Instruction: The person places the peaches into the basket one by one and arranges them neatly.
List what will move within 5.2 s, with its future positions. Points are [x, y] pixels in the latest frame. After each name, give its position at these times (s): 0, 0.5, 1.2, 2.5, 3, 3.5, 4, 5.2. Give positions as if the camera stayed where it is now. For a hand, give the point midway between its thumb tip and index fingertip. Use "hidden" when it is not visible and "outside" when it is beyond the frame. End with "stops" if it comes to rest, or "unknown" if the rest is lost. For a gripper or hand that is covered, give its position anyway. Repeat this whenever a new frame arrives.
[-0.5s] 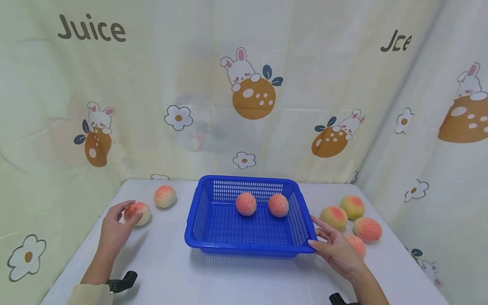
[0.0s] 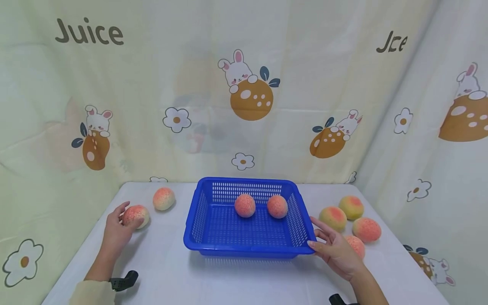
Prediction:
pink and cream peach: [136, 218] [136, 218] [136, 218] [149, 213] [160, 207] [174, 198] [188, 193] [206, 189]
left hand: [147, 207] [147, 209] [146, 210] [162, 206] [172, 199] [185, 192] [198, 188] [216, 183]

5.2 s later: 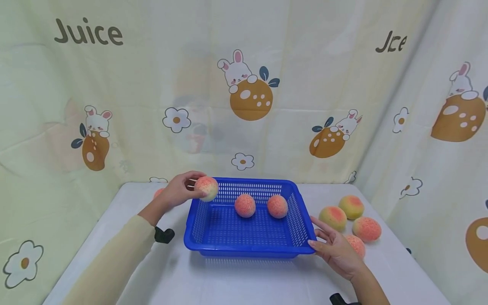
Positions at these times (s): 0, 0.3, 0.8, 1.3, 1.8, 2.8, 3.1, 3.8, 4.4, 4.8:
pink and cream peach: [206, 189] [210, 187] [217, 183] [220, 184] [218, 187] [217, 193] [216, 193] [216, 194] [217, 195] [218, 197]
left hand: [216, 183] [221, 183] [227, 179] [230, 180] [229, 183] [228, 187] [227, 188] [228, 187] [231, 191] [231, 194]

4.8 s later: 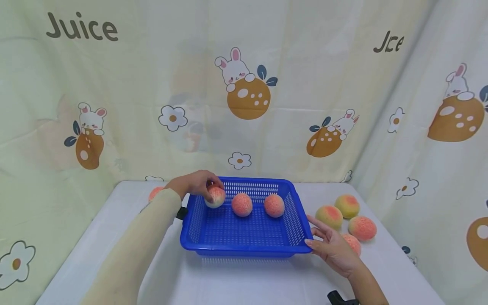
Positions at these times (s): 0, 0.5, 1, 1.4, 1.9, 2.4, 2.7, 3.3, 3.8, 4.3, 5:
left hand: [228, 194] [226, 195] [225, 198] [224, 198] [224, 193] [217, 189] [209, 189] [194, 193] [173, 191] [167, 192] [169, 190]

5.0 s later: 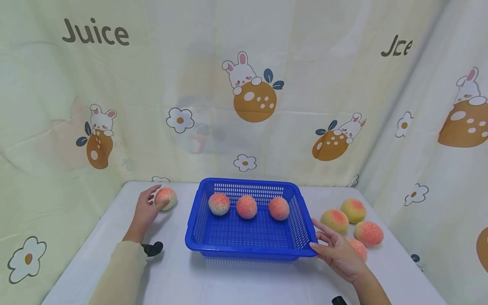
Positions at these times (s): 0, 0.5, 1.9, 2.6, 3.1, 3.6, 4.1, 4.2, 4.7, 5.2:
pink and cream peach: [166, 199] [166, 199] [166, 200] [170, 204] [172, 204] [176, 207] [188, 209] [190, 210] [210, 211] [229, 212]
left hand: [175, 191] [176, 191] [177, 194] [181, 199] [182, 199] [186, 201] [197, 203] [199, 203] [218, 203] [238, 204]

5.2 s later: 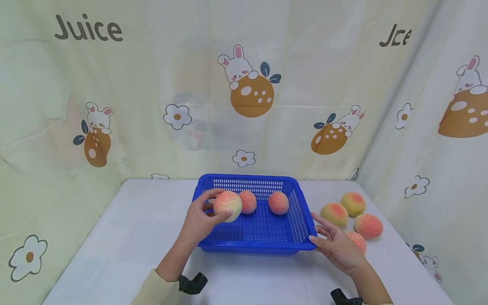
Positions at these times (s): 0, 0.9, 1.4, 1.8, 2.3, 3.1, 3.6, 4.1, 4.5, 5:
pink and cream peach: [227, 207] [263, 212] [275, 211] [279, 212] [282, 213] [283, 216] [282, 220] stops
left hand: [237, 199] [271, 203] [283, 203] [287, 204] [289, 204] [290, 209] [289, 212] stops

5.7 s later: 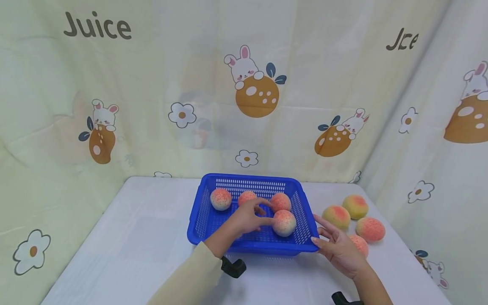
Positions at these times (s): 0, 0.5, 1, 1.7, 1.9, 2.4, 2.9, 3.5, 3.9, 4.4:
left hand: [280, 212] [260, 216] [227, 216] [201, 213] [200, 213] [201, 213] stops
right hand: [318, 223] [318, 223] [318, 223] [318, 223] [318, 223] [321, 222] [332, 219] [342, 217] [347, 215] [355, 217]

